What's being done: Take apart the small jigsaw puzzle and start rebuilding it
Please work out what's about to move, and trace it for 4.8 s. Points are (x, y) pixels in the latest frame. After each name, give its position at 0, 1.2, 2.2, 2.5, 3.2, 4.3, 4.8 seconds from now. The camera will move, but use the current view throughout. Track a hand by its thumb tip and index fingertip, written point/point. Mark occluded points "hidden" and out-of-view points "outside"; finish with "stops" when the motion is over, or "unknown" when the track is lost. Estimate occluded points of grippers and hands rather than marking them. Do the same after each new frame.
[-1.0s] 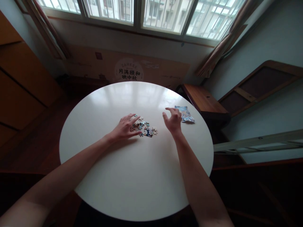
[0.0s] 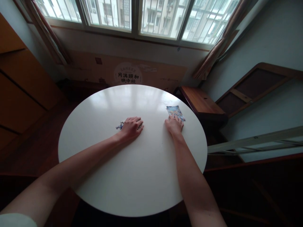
pile of small jigsaw pieces: (130, 126) (119, 114) (118, 113) (118, 112) (116, 114) (115, 116) (115, 116)
left hand: (143, 125)/(143, 124) (123, 115)/(124, 111) (120, 114)/(119, 115) (119, 114)/(122, 113) (118, 120)/(118, 112) (124, 118)/(124, 112) (123, 117)/(125, 111)

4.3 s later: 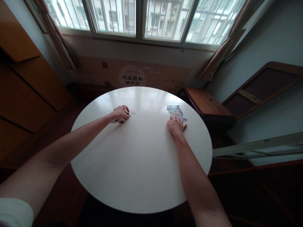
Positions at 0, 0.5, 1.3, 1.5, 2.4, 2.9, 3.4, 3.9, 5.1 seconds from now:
pile of small jigsaw pieces: (120, 117) (120, 117) (120, 116) (119, 116) (118, 117) (118, 118) (118, 117) (106, 110) (106, 110)
blue puzzle picture sheet: (177, 113) (177, 113) (177, 113) (177, 113) (177, 113) (177, 113) (177, 113) (172, 114) (135, 116)
left hand: (128, 118)/(129, 113) (128, 118)/(130, 112) (110, 119)/(104, 118) (113, 118)/(106, 118) (114, 118)/(112, 116) (116, 113)/(117, 112) (117, 112)/(118, 113) (106, 128)/(105, 116) (131, 123)/(133, 110)
right hand: (170, 121)/(171, 117) (170, 121)/(170, 117) (170, 121)/(170, 117) (170, 121)/(170, 117) (170, 121)/(171, 117) (170, 121)/(170, 117) (170, 121)/(171, 117) (170, 120)/(171, 116) (141, 124)/(139, 119)

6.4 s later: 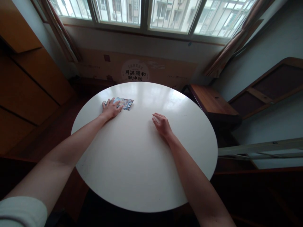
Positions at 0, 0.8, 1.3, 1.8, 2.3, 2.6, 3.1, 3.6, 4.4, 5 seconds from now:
pile of small jigsaw pieces: (105, 105) (105, 105) (105, 105) (105, 105) (105, 105) (105, 105) (105, 105) (105, 105) (118, 106) (134, 107)
blue puzzle picture sheet: (123, 104) (121, 103) (121, 103) (121, 103) (121, 103) (124, 102) (149, 99) (148, 110) (166, 108) (165, 107)
left hand: (123, 106)/(120, 101) (143, 126)/(143, 115) (143, 127)/(143, 116) (142, 127)/(142, 116) (138, 114)/(134, 107) (142, 110)/(134, 105) (150, 118)/(152, 107) (147, 127)/(152, 117) (121, 105)/(116, 99) (137, 110)/(136, 102)
right hand: (153, 118)/(152, 115) (153, 120)/(158, 112) unknown

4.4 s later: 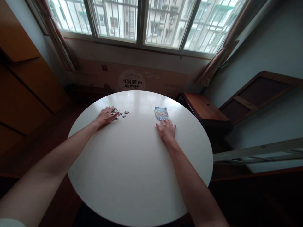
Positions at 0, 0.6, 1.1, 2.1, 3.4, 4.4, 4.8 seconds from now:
pile of small jigsaw pieces: (116, 114) (131, 115) (152, 125) (145, 127) (148, 129) (150, 127) (146, 126)
blue puzzle picture sheet: (162, 115) (161, 114) (161, 114) hidden (117, 108) stops
left hand: (119, 113)/(114, 107) (134, 117)/(133, 110) (153, 130)/(155, 123) unknown
right hand: (157, 124)/(161, 120) (157, 124)/(161, 120) (159, 120)/(160, 119) (158, 121)/(161, 117) (158, 119)/(160, 113) (157, 126)/(154, 125) (152, 127)/(152, 120)

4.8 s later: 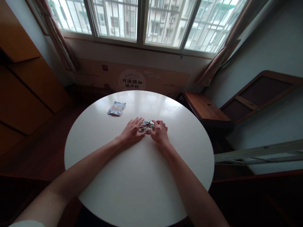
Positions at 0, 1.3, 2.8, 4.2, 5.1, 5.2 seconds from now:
left hand: (145, 134)/(144, 121) (138, 127)/(138, 127) (139, 133)/(137, 133) (139, 134)/(139, 129) stops
right hand: (152, 128)/(152, 121) (152, 127)/(151, 128) (139, 130)/(138, 135) (139, 131)/(140, 134) stops

